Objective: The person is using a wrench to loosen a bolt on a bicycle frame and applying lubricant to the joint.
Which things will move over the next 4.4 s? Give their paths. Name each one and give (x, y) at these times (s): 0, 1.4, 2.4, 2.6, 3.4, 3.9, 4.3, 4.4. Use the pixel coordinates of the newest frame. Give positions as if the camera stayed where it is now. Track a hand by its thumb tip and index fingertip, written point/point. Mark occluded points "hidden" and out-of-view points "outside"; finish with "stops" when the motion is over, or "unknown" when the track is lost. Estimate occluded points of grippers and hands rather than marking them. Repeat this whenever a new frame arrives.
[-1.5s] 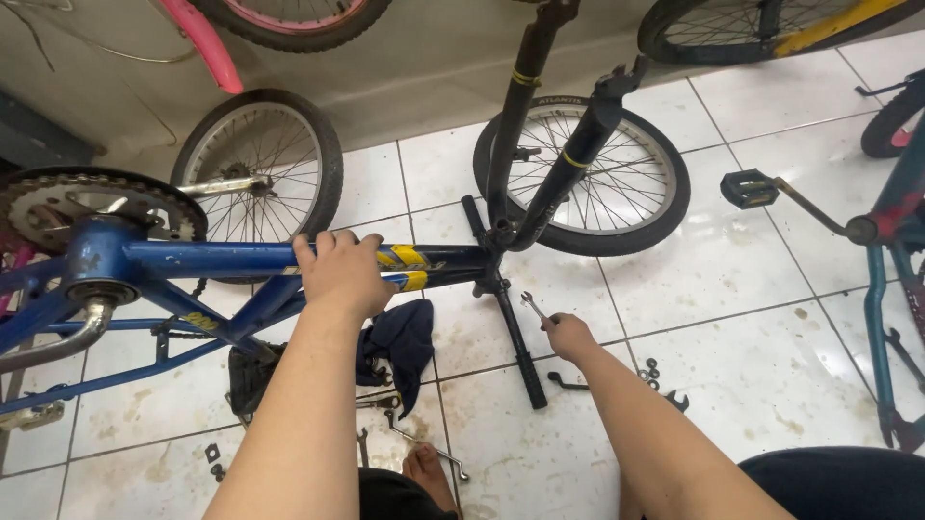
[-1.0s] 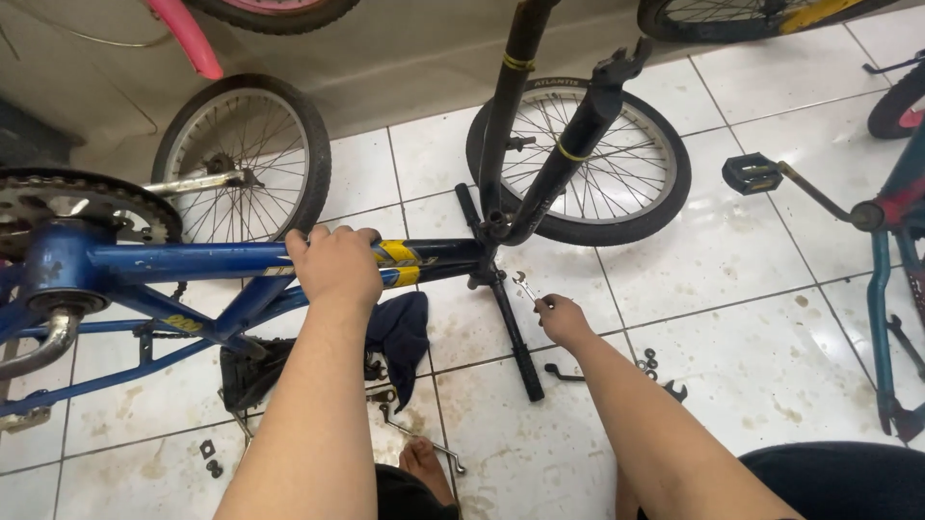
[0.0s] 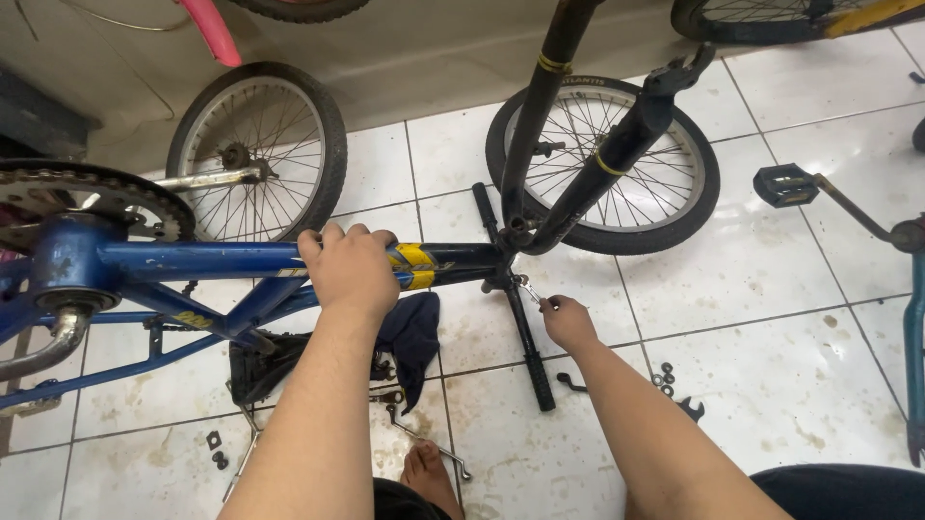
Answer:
small silver wrench: (532, 292) (527, 297) (531, 295) (530, 294) (530, 298) (535, 299) (558, 317) (567, 293)
left hand: (376, 275)/(387, 242) (383, 279)/(391, 243) (376, 273)/(385, 246) (376, 271)/(384, 246) (406, 276)/(393, 242) (416, 274)/(399, 241) stops
right hand: (548, 301)/(551, 306) (525, 305)/(530, 312) (526, 321)/(540, 306) (532, 322)/(540, 307) (535, 315)/(541, 306) (545, 326)/(549, 307) (573, 338)/(578, 332) (586, 317)/(589, 312)

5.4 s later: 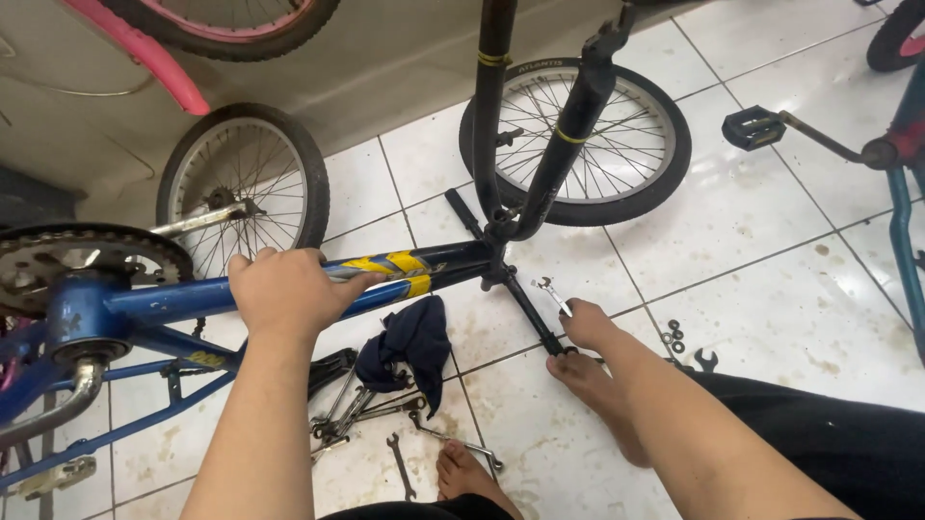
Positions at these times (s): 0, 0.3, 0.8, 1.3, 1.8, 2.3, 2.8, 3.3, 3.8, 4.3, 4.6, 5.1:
small silver wrench: (555, 296) (548, 297) (538, 296) (553, 296) (536, 292) (530, 277) (529, 283) (527, 282) (528, 286) (529, 285) (521, 281) (522, 280)
right hand: (563, 316)/(568, 309) (555, 317)/(559, 309) (549, 318)/(551, 309) (562, 322)/(567, 313) (539, 307)/(548, 305) (536, 283)/(544, 284) (531, 290)/(541, 292) (524, 290)/(538, 288) (536, 310)/(537, 294) (539, 308)/(538, 301) (529, 286)/(537, 308) (527, 273)/(543, 308)

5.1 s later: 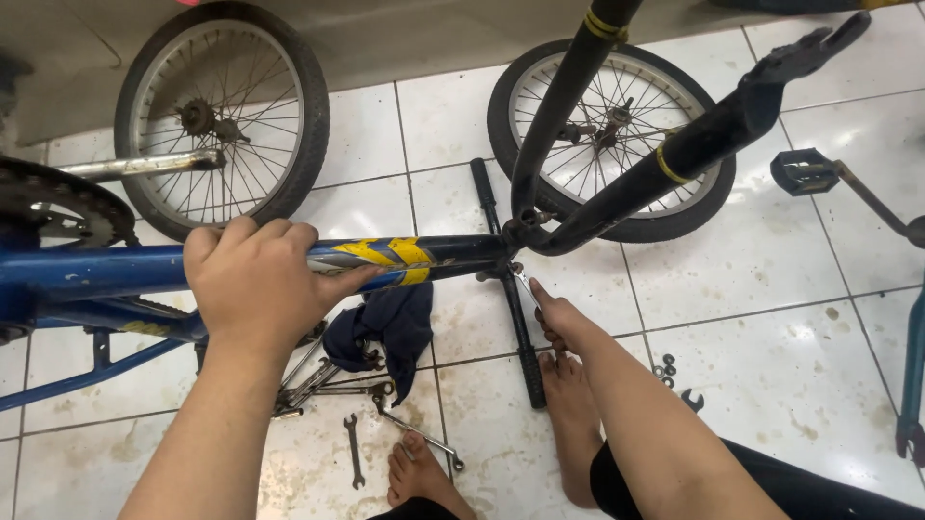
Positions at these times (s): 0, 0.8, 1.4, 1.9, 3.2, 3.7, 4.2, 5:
small silver wrench: (528, 283) (521, 285) (529, 283) (538, 268) (530, 253) (527, 247) (529, 251) (530, 261)
left hand: (376, 269)/(308, 243) (371, 266)/(306, 241) (373, 263)/(309, 241) (377, 261)/(311, 241) (384, 255)/(302, 240) stops
right hand: (534, 277)/(544, 319) (534, 290)/(524, 327) (539, 283)/(538, 320) (552, 266)/(558, 302) (539, 249)/(544, 226) (534, 242)/(535, 227) (537, 246)/(541, 238) (535, 261)/(553, 275)

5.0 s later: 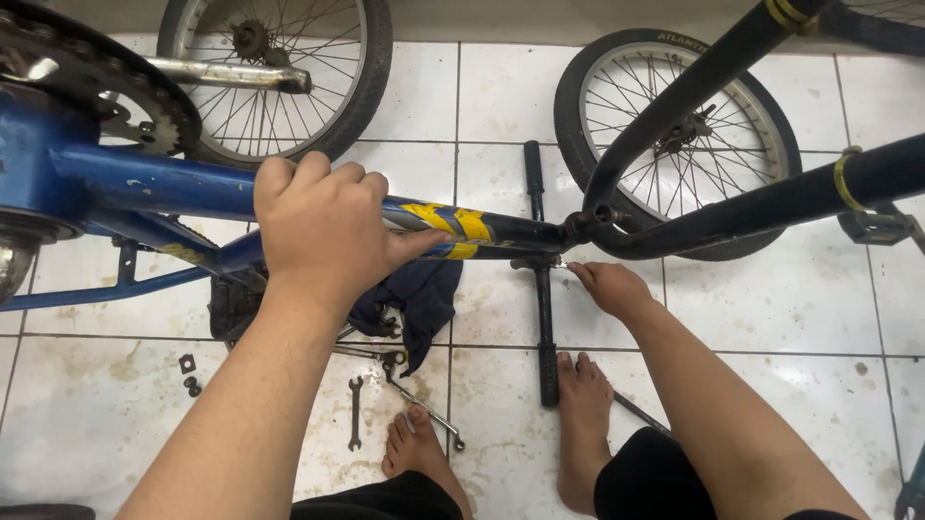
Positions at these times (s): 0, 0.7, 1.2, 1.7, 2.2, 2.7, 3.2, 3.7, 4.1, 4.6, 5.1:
small silver wrench: (565, 266) (566, 266) (563, 265) (564, 264) (563, 266) (573, 271) (572, 274) (570, 278) stops
left hand: (445, 229)/(365, 199) (438, 232)/(364, 188) (434, 232)/(364, 192) (434, 231)/(362, 190) (432, 231)/(365, 192) (429, 230)/(365, 193) (420, 244)/(365, 199) (428, 249)/(365, 205) (423, 252)/(356, 213) stops
right hand: (572, 267)/(584, 284) (572, 270)/(589, 294) (569, 270)/(588, 293) (570, 270)/(590, 294) (570, 271)/(588, 292) (572, 277)/(598, 301) (581, 278)/(595, 295) (582, 286)/(591, 298) (579, 289)/(593, 300) (580, 286)/(596, 303) (579, 286)/(593, 311)

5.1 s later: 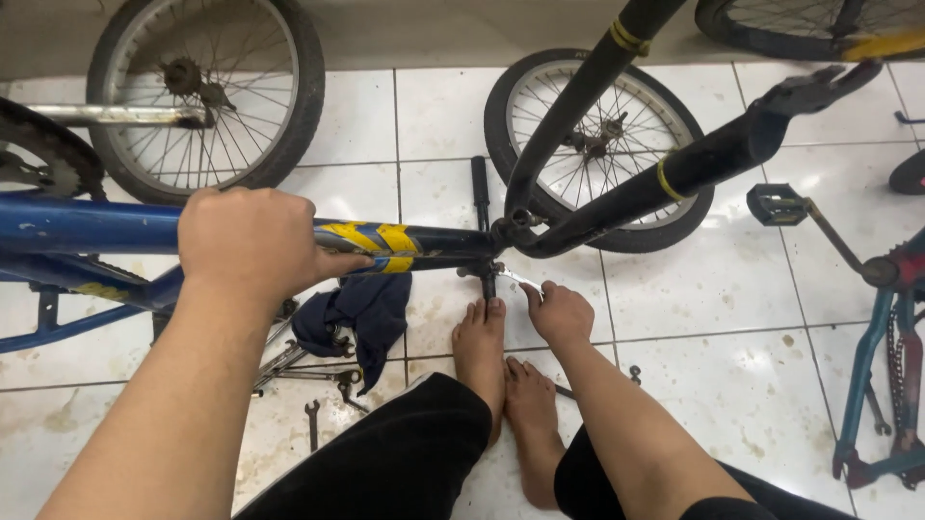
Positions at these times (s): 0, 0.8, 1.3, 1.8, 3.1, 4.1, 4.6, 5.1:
small silver wrench: (522, 280) (525, 279) (531, 289) (510, 295) (494, 290) (497, 290) (524, 295) (509, 290)
right hand: (528, 282)/(546, 305) (529, 281)/(550, 303) (540, 295)/(547, 300) (522, 312)/(519, 327) (493, 305)/(479, 313) (496, 304)/(482, 319) (537, 307)/(531, 328) (519, 303)/(512, 325)

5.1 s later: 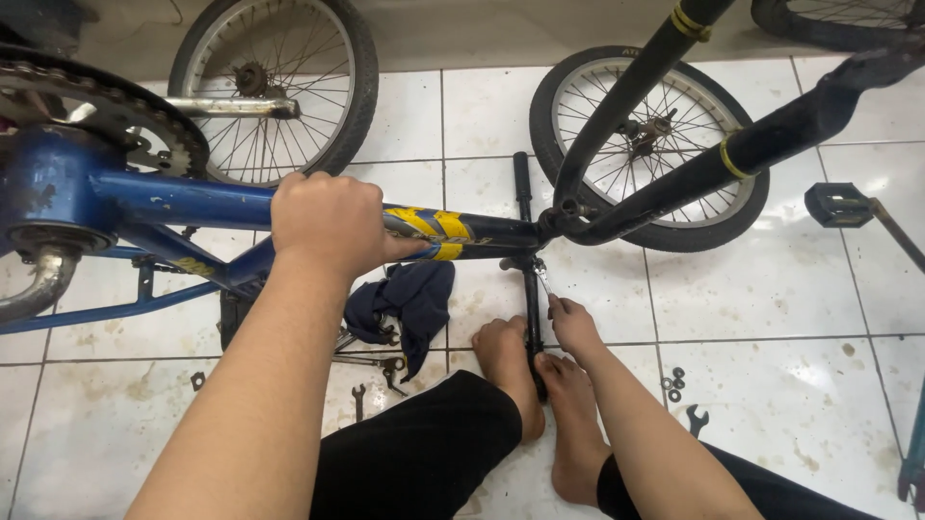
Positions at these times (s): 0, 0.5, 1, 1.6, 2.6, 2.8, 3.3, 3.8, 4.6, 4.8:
small silver wrench: (546, 283) (572, 291) (543, 285) (538, 281) (555, 278) (557, 277) (558, 277) (568, 283) (554, 278) (556, 277)
right hand: (556, 296)/(549, 318) (566, 305)/(550, 321) (554, 296)/(548, 322) (540, 297)/(528, 312) (566, 282)/(567, 307) (568, 280)/(571, 301) (568, 297)/(577, 299) (570, 295)/(585, 297) (632, 299)/(612, 306) (637, 305)/(616, 304)

